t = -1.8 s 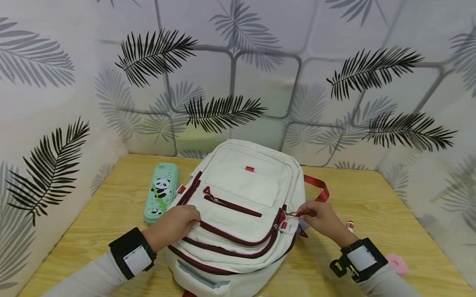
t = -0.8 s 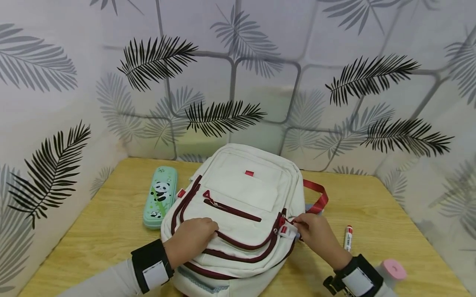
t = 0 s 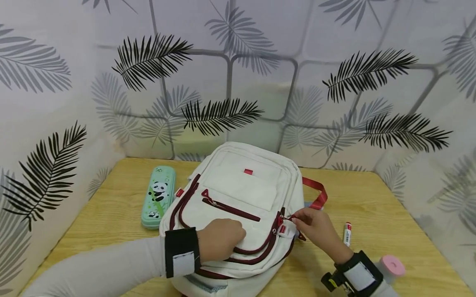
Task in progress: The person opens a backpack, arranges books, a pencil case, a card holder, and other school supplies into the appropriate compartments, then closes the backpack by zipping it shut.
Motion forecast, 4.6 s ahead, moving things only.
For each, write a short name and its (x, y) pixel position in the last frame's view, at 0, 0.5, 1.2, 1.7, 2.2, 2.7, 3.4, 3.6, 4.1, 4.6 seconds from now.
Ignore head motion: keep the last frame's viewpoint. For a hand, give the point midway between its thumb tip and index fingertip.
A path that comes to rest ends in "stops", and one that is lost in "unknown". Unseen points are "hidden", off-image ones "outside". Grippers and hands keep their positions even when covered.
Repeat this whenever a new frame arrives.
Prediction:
left hand: (237, 237) (258, 236) (256, 226) (255, 226) (254, 227) (254, 229) (255, 228) (249, 230) (241, 262) (239, 257)
right hand: (289, 215) (291, 213) (288, 225) (285, 236) (278, 250) (264, 260) (237, 264) (238, 261) (237, 260) (245, 244)

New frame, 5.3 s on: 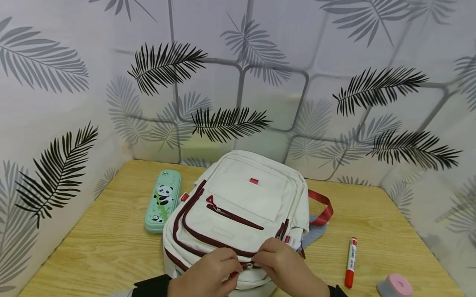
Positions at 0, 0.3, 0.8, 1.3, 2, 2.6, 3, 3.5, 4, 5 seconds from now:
white backpack with maroon zippers: (239, 224) (239, 223) (240, 224) (244, 224) (251, 225) (259, 225) (264, 225) stops
left hand: (242, 265) (235, 261) (219, 255) (210, 250) (205, 250) (209, 250) (208, 249) (210, 243) (208, 229) (212, 209)
right hand: (253, 255) (255, 252) (259, 247) (270, 242) (293, 235) (305, 230) (314, 227) (318, 228) (321, 227) (325, 230)

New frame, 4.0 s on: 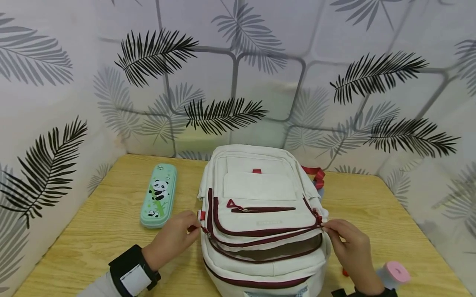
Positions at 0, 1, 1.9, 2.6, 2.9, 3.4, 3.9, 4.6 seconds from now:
left hand: (204, 224) (208, 204) (208, 184) (209, 180) (211, 183) (250, 235) (244, 219) (240, 174)
right hand: (318, 219) (322, 222) (323, 220) (323, 220) (321, 221) (319, 220) (319, 213) (319, 181)

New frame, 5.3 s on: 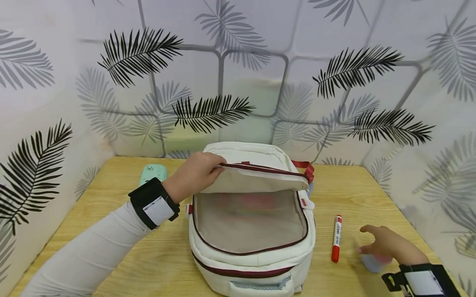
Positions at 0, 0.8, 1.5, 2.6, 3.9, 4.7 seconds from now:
small pink and blue cylindrical container: (376, 260) (372, 259) (357, 236) (269, 211) stops
right hand: (349, 232) (358, 249) (347, 227) (267, 209) (266, 205) (269, 174)

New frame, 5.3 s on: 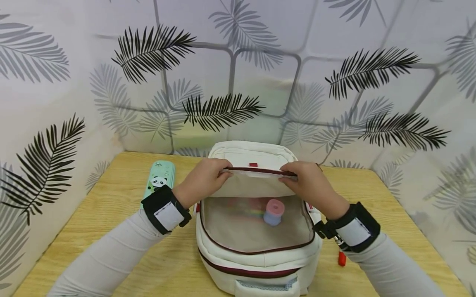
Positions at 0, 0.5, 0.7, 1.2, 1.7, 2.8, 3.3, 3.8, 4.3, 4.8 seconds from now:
mint green panda pencil case: (159, 180) (159, 180) (159, 180) (163, 189) (164, 190) (164, 218) (189, 241) (219, 227) (235, 218) (246, 211)
left hand: (235, 171) (201, 164) (179, 175) (173, 193) (170, 196) (152, 229) (171, 251) (203, 233) (223, 221) (239, 213)

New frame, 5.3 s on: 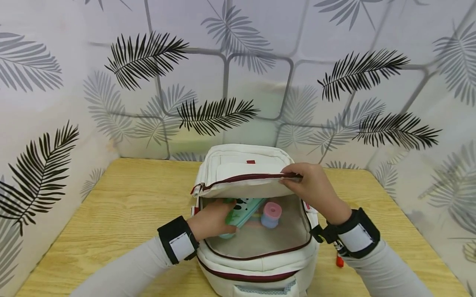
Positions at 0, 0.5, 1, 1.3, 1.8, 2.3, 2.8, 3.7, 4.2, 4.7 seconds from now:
left hand: (238, 209) (214, 213) (200, 188) (204, 185) (203, 190) (206, 191) (201, 191) (200, 200) (201, 211) (202, 227)
right hand: (279, 177) (280, 182) (284, 198) (282, 219) (279, 232) (280, 238) (266, 250) (264, 243) stops

